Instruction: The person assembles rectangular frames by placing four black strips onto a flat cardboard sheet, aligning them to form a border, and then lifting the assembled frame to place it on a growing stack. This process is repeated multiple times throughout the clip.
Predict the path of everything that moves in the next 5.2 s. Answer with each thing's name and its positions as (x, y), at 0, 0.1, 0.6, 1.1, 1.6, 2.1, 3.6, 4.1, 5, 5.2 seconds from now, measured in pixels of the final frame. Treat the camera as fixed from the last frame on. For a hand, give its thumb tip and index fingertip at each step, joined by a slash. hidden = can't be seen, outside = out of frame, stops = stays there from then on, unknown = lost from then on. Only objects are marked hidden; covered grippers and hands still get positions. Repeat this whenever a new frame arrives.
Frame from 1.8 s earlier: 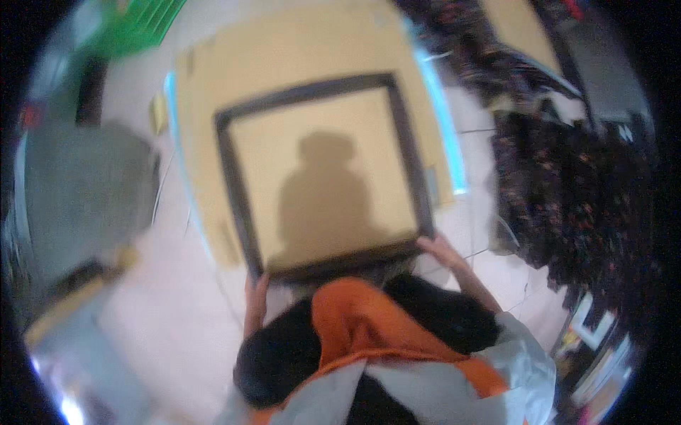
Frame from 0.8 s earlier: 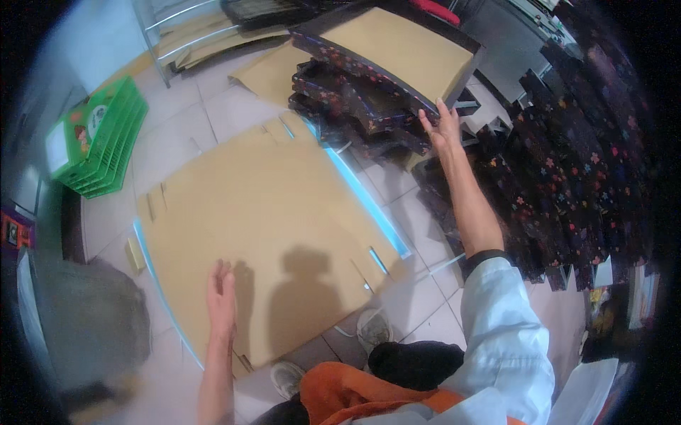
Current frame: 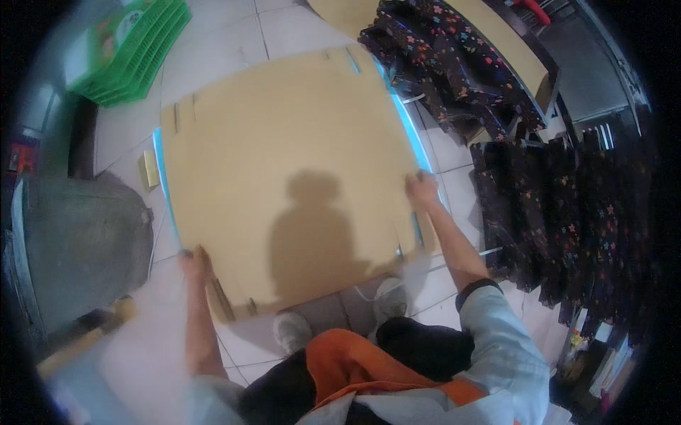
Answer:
cardboard tray blank with black flaps: (296, 181) (295, 178) (272, 186) (268, 191) (275, 211) (284, 207) (292, 229) (290, 235) (311, 217) (284, 204)
left hand: (199, 246)/(194, 247) (201, 250)/(193, 248) (195, 247)/(187, 249) (176, 246)/(176, 239) (175, 300)/(173, 289) (220, 278)/(201, 265) (220, 296)/(220, 274) (219, 318)/(227, 294) (203, 288)/(219, 267) (193, 273)/(207, 247)
right hand: (407, 177)/(417, 175) (405, 174)/(414, 173) (413, 171)/(416, 165) (415, 170)/(421, 164) (410, 177)/(406, 171) (383, 193)/(389, 172) (389, 241)/(400, 210) (403, 271)/(411, 244) (415, 236)/(416, 226) (375, 179)/(382, 167)

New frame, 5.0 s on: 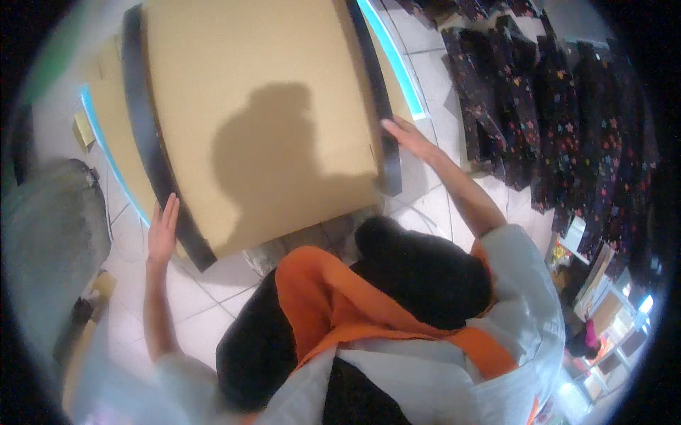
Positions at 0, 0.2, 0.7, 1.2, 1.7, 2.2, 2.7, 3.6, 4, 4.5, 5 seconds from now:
cardboard tray blank with black flaps: (261, 112) (227, 105) (232, 106) (236, 107) (236, 108) (233, 104) (238, 108) (242, 103) (236, 88) (219, 98) (222, 105)
left hand: (164, 227)/(174, 198) (151, 215)/(157, 181) (180, 228)/(183, 205) (186, 231)/(184, 208) (211, 197)/(202, 196) (206, 198)/(197, 199) (229, 195)/(226, 192) (277, 157)/(306, 141) (277, 161)/(309, 148) (262, 139)/(268, 127) (256, 193)/(245, 182)
right hand: (388, 122)/(388, 112) (333, 61)/(342, 51) (358, 91)/(363, 60) (371, 93)/(376, 62) (378, 110)/(347, 99) (371, 101)/(349, 85) (344, 120)/(332, 117) (382, 144)/(384, 139) (365, 161)/(359, 153) (331, 140)/(308, 126) (324, 132)/(309, 117)

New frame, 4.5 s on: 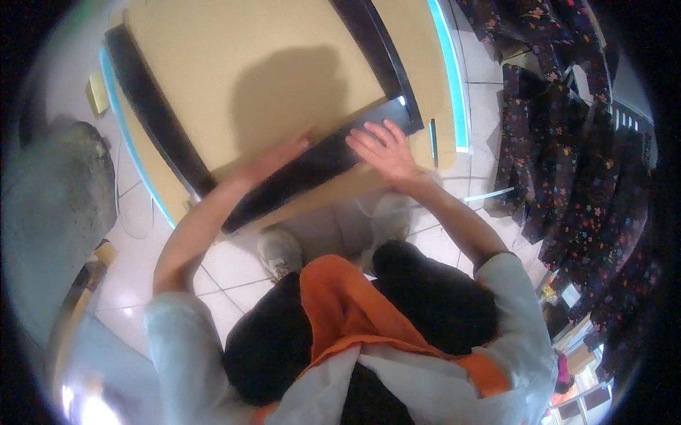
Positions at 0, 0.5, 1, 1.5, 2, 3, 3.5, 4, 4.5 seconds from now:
cardboard tray blank with black flaps: (261, 85) (264, 94) (259, 75) (281, 88) (276, 83) (289, 91) (292, 97) (293, 104) (293, 104)
left hand: (302, 143)/(309, 127) (283, 194)/(274, 182) (262, 205)/(243, 190) (252, 243)/(244, 229) (180, 116)/(153, 105) (172, 44)/(173, 58) (181, 47)/(164, 62) (174, 50)/(157, 52) (179, 57)/(163, 54)
right hand: (373, 157)/(354, 139) (368, 147)/(356, 129) (392, 132)/(390, 116) (403, 196)/(398, 168) (405, 46)/(422, 20) outside outside outside outside

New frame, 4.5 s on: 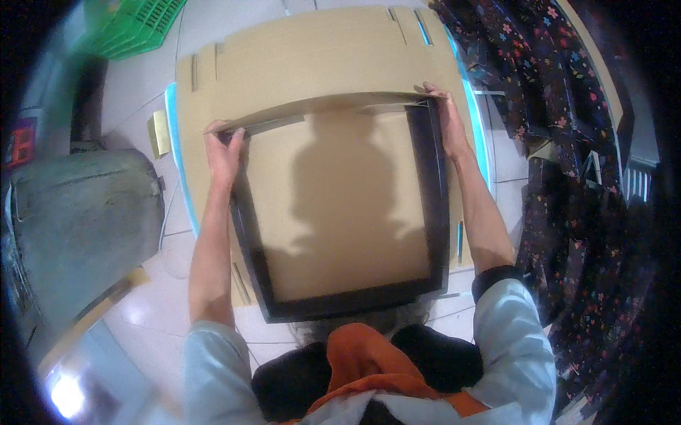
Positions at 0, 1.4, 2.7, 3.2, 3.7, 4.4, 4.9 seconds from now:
left hand: (240, 132)/(225, 124) (241, 155)/(238, 147) (276, 121)/(279, 117) (238, 131)/(241, 123) (238, 137)/(231, 117) (263, 291)/(256, 280) (170, 216)/(181, 155)
right hand: (447, 93)/(430, 86) (417, 103)/(424, 91) (414, 105)/(409, 98) (417, 105)/(412, 95) (413, 106)/(409, 87) (440, 270)/(439, 248) (615, 215)/(602, 187)

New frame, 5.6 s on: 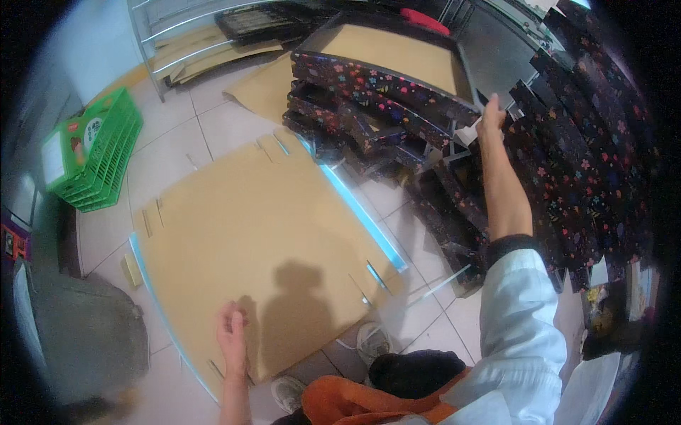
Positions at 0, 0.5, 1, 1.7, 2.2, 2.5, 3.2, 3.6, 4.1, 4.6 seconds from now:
cardboard tray blank with black flaps: (388, 62) (380, 69) (377, 77) (377, 77) (377, 77) (377, 77) (377, 77) (377, 77) (377, 77) hidden
cardboard tray blank with black flaps: (261, 250) (261, 250) (261, 250) (237, 266) (240, 277) (221, 287) (237, 288) (234, 288) (238, 290) (258, 304)
left hand: (237, 313)/(234, 303) (245, 327)/(246, 322) (185, 337)/(168, 335) (181, 328)/(171, 331) (167, 332)/(162, 327) (154, 384)/(152, 377) (183, 341)/(176, 339) (190, 335)/(181, 335) (213, 353)/(201, 333) (216, 397)/(215, 373)
right hand: (488, 93)/(490, 100) (393, 91)/(385, 77) (361, 201)/(357, 187) (350, 224)/(357, 215) (349, 218)/(351, 213) (338, 224)/(342, 216) (337, 228)/(328, 230) (318, 249)/(321, 237) (315, 252)/(306, 232) (378, 288)/(352, 285)

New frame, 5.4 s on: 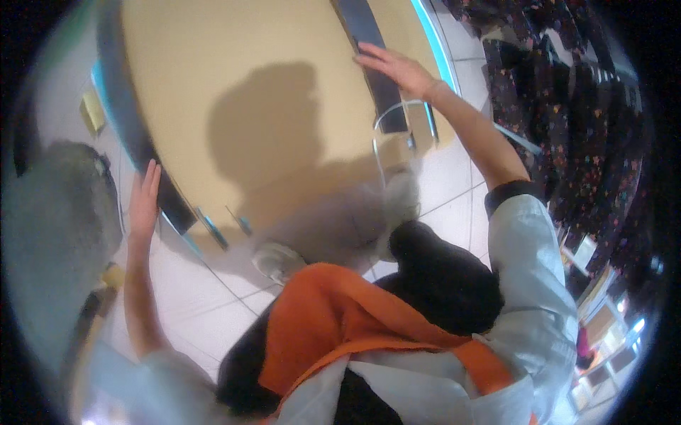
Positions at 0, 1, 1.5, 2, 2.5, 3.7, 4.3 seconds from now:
cardboard tray blank with black flaps: (250, 96) (242, 95) (259, 81) (253, 94) (255, 100) (260, 127) (264, 135)
white plastic packing strap: (399, 105) (431, 252) (444, 244) hidden hidden hidden hidden
left hand: (148, 202)/(156, 166) (155, 209)/(164, 184) (162, 200)/(172, 175) (164, 202)/(173, 176) (159, 233)/(157, 207) (199, 233)/(199, 215) (201, 242)/(210, 223)
right hand: (393, 74)/(358, 58) (365, 206)/(363, 191) (410, 291)/(412, 284) (401, 342)/(406, 335) (436, 84)/(431, 80) (408, 153)/(383, 143) (410, 153)/(388, 143)

